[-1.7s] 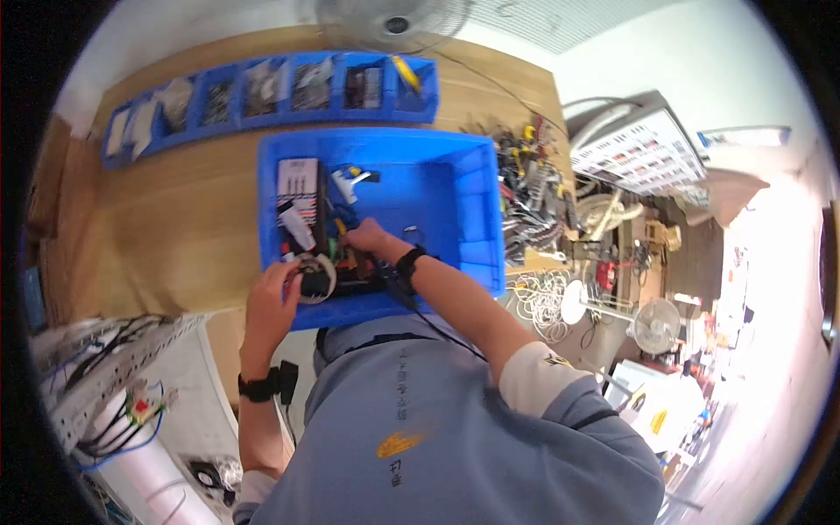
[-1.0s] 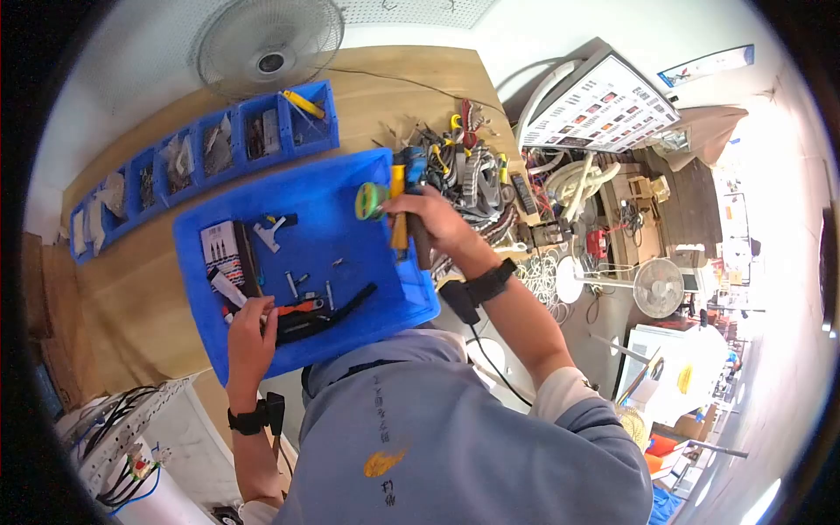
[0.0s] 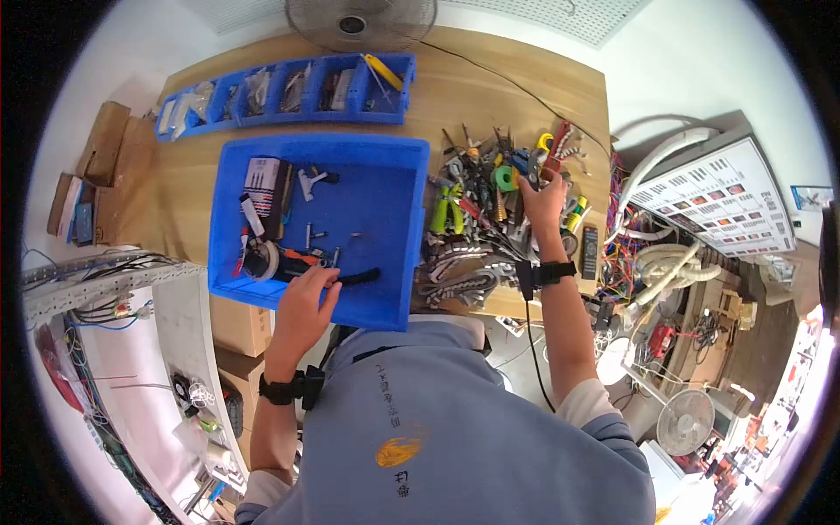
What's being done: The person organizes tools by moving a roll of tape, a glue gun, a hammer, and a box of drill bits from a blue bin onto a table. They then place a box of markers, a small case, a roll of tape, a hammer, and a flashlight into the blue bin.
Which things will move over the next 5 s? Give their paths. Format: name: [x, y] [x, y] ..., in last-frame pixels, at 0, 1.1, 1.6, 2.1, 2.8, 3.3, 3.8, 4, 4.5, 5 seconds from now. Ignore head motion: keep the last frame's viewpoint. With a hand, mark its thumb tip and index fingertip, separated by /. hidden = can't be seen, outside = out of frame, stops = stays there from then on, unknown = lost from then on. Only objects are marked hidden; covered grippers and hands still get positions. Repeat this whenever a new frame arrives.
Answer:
long metal socket: [336, 256] [336, 256] [336, 256] hidden hidden hidden hidden [344, 220] [332, 205] hidden
left hand: [336, 288]/[335, 273] [248, 268]/[245, 256] [224, 252]/[225, 247] [228, 255]/[227, 249] stops
right hand: [518, 179]/[545, 171] [356, 235]/[358, 213] [344, 252]/[333, 228] [308, 250]/[296, 244] [347, 246]/[345, 235] [360, 268]/[384, 251] [362, 253]/[382, 241] [329, 229]/[351, 229] [319, 213]/[326, 208] [300, 233]/[331, 222]

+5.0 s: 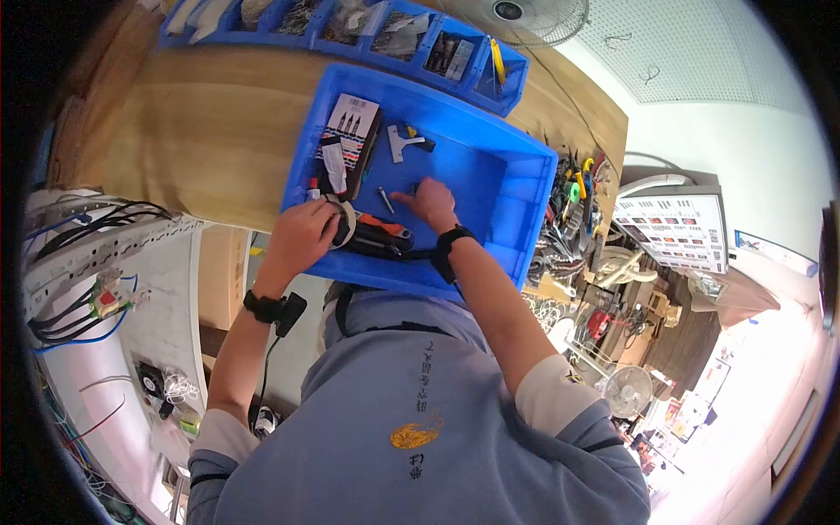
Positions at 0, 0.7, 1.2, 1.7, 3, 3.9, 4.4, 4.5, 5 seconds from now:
white T-shaped scraper: [402, 143] [402, 143] [402, 143] [403, 143] [424, 159] [518, 176] [571, 187] [556, 176] [525, 132]
left hand: [335, 220]/[332, 213] [335, 218]/[333, 210] [337, 217]/[332, 212] [336, 216]/[330, 212] [336, 216]/[331, 212] [356, 214]/[353, 210] [449, 235]/[449, 231] [465, 244]/[465, 240] [508, 271]/[507, 266]
right hand: [392, 199]/[422, 192] [400, 191]/[408, 179] [452, 162]/[466, 160] [424, 155]/[432, 144] [431, 177]/[442, 160] [515, 188]/[525, 184] [574, 203]/[583, 204] [565, 198]/[575, 196] [555, 188]/[570, 178]

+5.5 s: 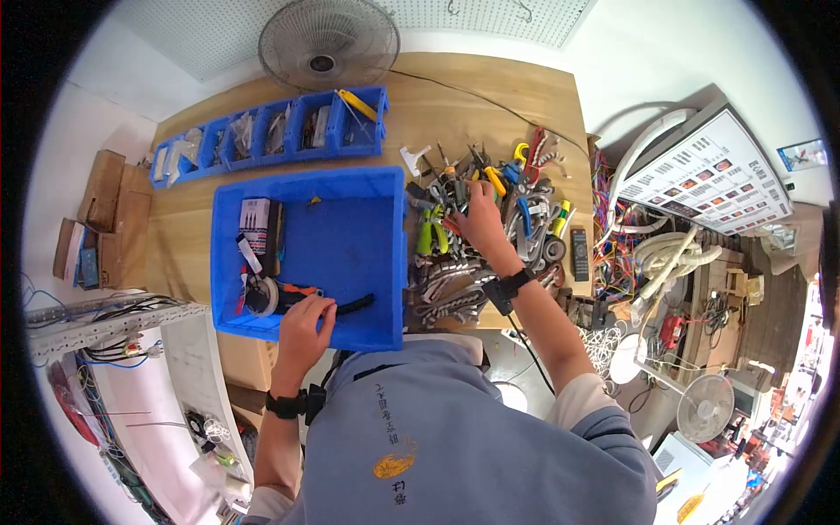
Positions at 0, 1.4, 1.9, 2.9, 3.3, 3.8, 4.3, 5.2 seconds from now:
bunch of hammer, orange wrench and black hose: [310, 297] [310, 297] [306, 301] [299, 306] [298, 306] [289, 306] [302, 303] [290, 307]
small yellow and black piece: [315, 201] [320, 258] hidden hidden hidden hidden hidden hidden
left hand: [333, 310]/[330, 305] [203, 288]/[204, 283] [203, 286]/[204, 282] [200, 287]/[202, 283] stops
right hand: [457, 215]/[469, 184] [318, 275]/[324, 268] [303, 308]/[314, 294] [288, 318]/[309, 314] [288, 320]/[309, 315] [276, 320]/[300, 317] [290, 317]/[310, 308] [278, 318]/[302, 304]

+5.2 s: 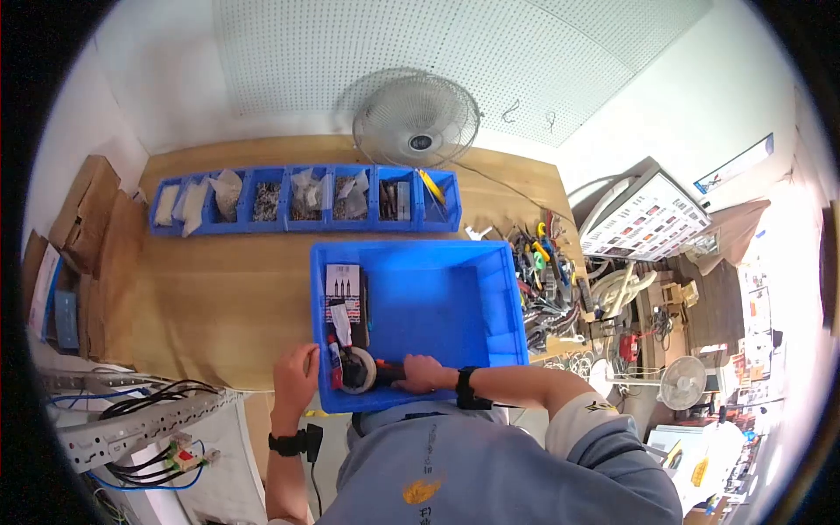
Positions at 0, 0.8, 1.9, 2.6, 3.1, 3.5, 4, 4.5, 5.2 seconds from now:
bunch of hammer, orange wrench and black hose: [398, 374] [434, 357] [560, 277] [543, 282] stops
left hand: [316, 354]/[314, 349] [309, 359]/[306, 354] [428, 334]/[426, 331] [531, 337]/[529, 334] [539, 332]/[539, 328] [531, 332]/[529, 329] [492, 343]/[489, 338] [374, 367]/[369, 362] [314, 376]/[312, 369]
right hand: [394, 386]/[410, 368] [441, 369]/[462, 366] [554, 280]/[552, 289] [541, 285]/[542, 290] [540, 306]/[548, 291] [546, 313]/[551, 299] [570, 285]/[569, 286] [413, 352]/[409, 337] [334, 367]/[352, 336]

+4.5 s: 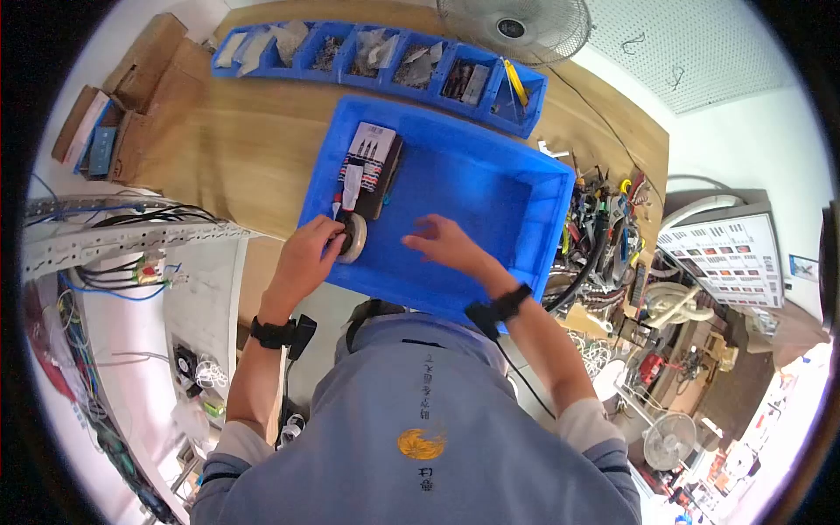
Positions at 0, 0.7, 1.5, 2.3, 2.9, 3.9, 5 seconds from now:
roll of white masking tape: [353, 239] [352, 251] [355, 245] [479, 258] [598, 277] [552, 257] [582, 252]
bunch of white and red glue tubes: [349, 192] [352, 195] [358, 194] [515, 223] [630, 251] [569, 217] [556, 193]
left hand: [341, 238]/[340, 230] [284, 226]/[286, 219] [288, 205]/[292, 198] [321, 222]/[324, 218] [436, 250]/[436, 247] [535, 299]/[536, 292] [543, 299]/[542, 293]
right hand: [404, 241]/[414, 226] [329, 229]/[364, 204] [339, 216]/[355, 198] [491, 233]/[503, 220] [617, 264]/[623, 252] [566, 236]/[575, 227] [594, 244]/[600, 229]

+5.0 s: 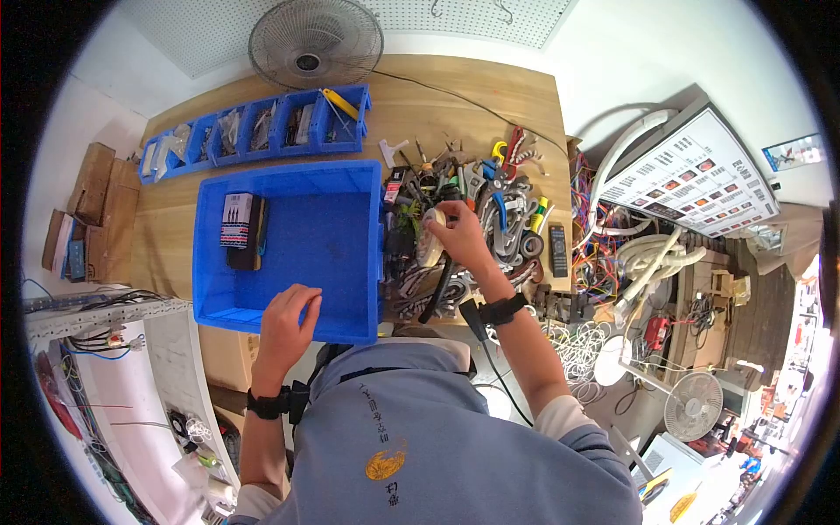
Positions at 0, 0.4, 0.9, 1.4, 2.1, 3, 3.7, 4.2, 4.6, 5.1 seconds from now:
roll of white masking tape: [430, 238] [436, 216] stops
white printed drill bit box: [236, 219] [236, 219] [236, 219] [236, 219] [236, 218] [214, 240] [211, 259] [224, 262] [278, 244] [367, 147]
flat dark rectangular case: [249, 241] [249, 241] [249, 241] [249, 241] [253, 244] [241, 273] [243, 264] [274, 256] [426, 216] [509, 210]
left hand: [317, 300]/[316, 294] [319, 300]/[318, 294] [271, 298]/[271, 291] [208, 277]/[207, 271] [183, 273]/[185, 268] [190, 264]/[194, 251] [199, 270]/[203, 262] [205, 274]/[213, 260] [259, 257]/[262, 242] [355, 149]/[351, 144]
right hand: [426, 224]/[440, 206] [448, 210]/[458, 198] [446, 203]/[454, 191] [255, 233]/[260, 237] [227, 234]/[242, 239] [207, 267]/[235, 260] [203, 295]/[223, 258] [244, 268]/[258, 259] [417, 233]/[438, 205] [515, 211]/[521, 207]

